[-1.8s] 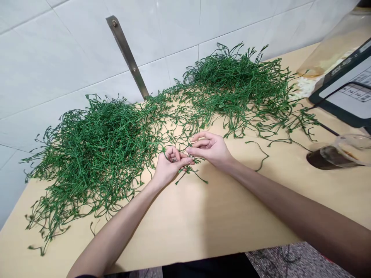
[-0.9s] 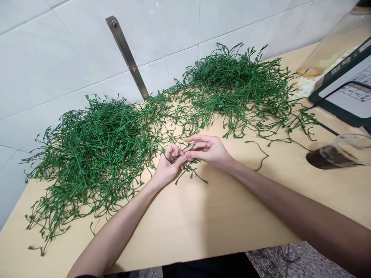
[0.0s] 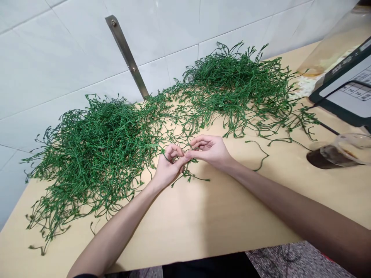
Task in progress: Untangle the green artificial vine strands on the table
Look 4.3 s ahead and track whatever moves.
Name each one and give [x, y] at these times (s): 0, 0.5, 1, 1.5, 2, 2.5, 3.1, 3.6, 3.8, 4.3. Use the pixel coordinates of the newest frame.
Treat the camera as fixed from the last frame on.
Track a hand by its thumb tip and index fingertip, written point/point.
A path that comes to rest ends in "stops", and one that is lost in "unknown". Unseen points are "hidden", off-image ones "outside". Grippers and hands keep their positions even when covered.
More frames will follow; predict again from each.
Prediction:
small tangle of green vine strands: [185, 164] [184, 160] [180, 158] [180, 156] [184, 158] [186, 160] stops
left hand: [194, 156]/[180, 156] [184, 147]/[173, 139] [172, 142]/[166, 136] [178, 145]/[170, 142] [193, 158]/[184, 155] [193, 160]/[177, 159] [195, 160]/[179, 155] [191, 156]/[176, 155] [192, 156]/[177, 156] [196, 162]/[184, 155]
right hand: [185, 159]/[190, 147] [187, 147]/[186, 139] [187, 167]/[178, 169] [182, 156]/[184, 157] [187, 152]/[188, 151] [186, 155]/[182, 142] [185, 157]/[193, 146] [187, 158]/[197, 142] [185, 159]/[195, 145] [185, 156]/[199, 147]

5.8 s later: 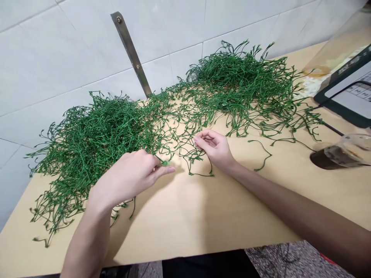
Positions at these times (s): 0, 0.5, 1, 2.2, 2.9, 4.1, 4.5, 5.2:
small tangle of green vine strands: [187, 158] [189, 171] [179, 168] [155, 138] hidden hidden hidden hidden
single green vine strand: [267, 152] [267, 152] [267, 152] [267, 152] [191, 167] [177, 177] [168, 161] [159, 156]
left hand: [178, 171]/[145, 182] [182, 177]/[162, 187] [173, 177]/[154, 190] [145, 138]/[149, 138] [181, 171]/[184, 156] [182, 158]/[186, 150] [175, 158]/[174, 156] [171, 136]/[172, 137]
right hand: [194, 137]/[197, 142] [185, 158]/[185, 133] [183, 171]/[177, 159] [295, 223]/[283, 204] [188, 163]/[179, 145] [205, 125]/[199, 117] [203, 126]/[199, 129] [207, 123]/[201, 115]

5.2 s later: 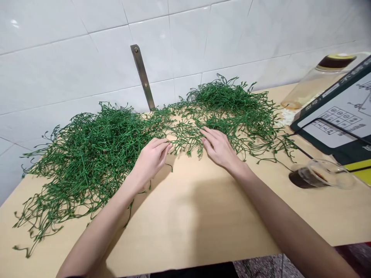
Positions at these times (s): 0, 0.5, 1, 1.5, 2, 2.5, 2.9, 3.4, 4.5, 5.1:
bunch of green vine strands: [187, 140] [183, 139] [194, 161] [187, 164] [181, 160] [190, 167] [183, 168] [192, 171] [198, 172] [193, 174]
left hand: [171, 147]/[172, 148] [155, 138]/[158, 145] [187, 176]/[177, 186] [183, 157]/[180, 159] [163, 148]/[162, 148] [185, 154]/[182, 151] [184, 159]/[180, 154] [185, 160]/[180, 159] [183, 158]/[180, 161] [183, 162]/[183, 163]
right hand: [203, 139]/[198, 131] [207, 136]/[210, 124] [201, 145]/[196, 145] [193, 154]/[187, 156] [190, 151]/[193, 150] [191, 160]/[195, 151] [189, 146]/[195, 159] [182, 155]/[187, 153] [185, 150]/[190, 146] [184, 154]/[190, 146]

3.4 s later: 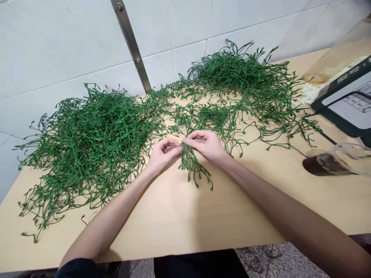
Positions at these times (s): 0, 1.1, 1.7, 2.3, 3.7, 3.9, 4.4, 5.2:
left hand: [184, 149]/[179, 148] [182, 146]/[180, 149] [182, 150]/[183, 151] [186, 152]/[187, 148] [181, 147]/[184, 147] [183, 148]/[185, 148] [180, 147]/[183, 146] [181, 148]/[182, 147]
right hand: [180, 143]/[187, 140] [185, 137]/[190, 132] [183, 142]/[190, 132] [185, 140]/[191, 131] stops

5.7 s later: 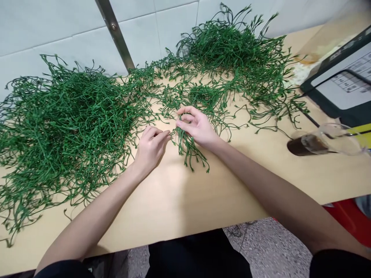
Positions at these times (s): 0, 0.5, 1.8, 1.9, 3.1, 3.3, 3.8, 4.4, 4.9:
left hand: [170, 137]/[171, 134] [169, 136]/[170, 136] [164, 132]/[166, 130] [152, 128]/[156, 125] [173, 137]/[169, 134] [170, 136]/[168, 135] [164, 133]/[167, 134] [171, 137]/[169, 138] [170, 136]/[169, 136]
right hand: [173, 123]/[178, 115] [173, 124]/[178, 115] [178, 118]/[184, 110] [176, 119]/[183, 112] [175, 133]/[174, 118] [175, 133]/[174, 118] [170, 138]/[170, 123] [173, 131]/[176, 116] [173, 131]/[177, 116]

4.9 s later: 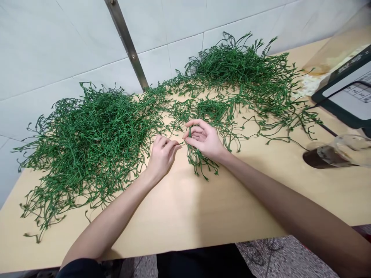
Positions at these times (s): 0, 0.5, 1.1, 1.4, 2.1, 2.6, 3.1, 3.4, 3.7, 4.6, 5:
left hand: [180, 146]/[179, 145] [178, 145]/[180, 143] [173, 144]/[178, 142] [171, 146]/[180, 144] [178, 145]/[178, 145] stops

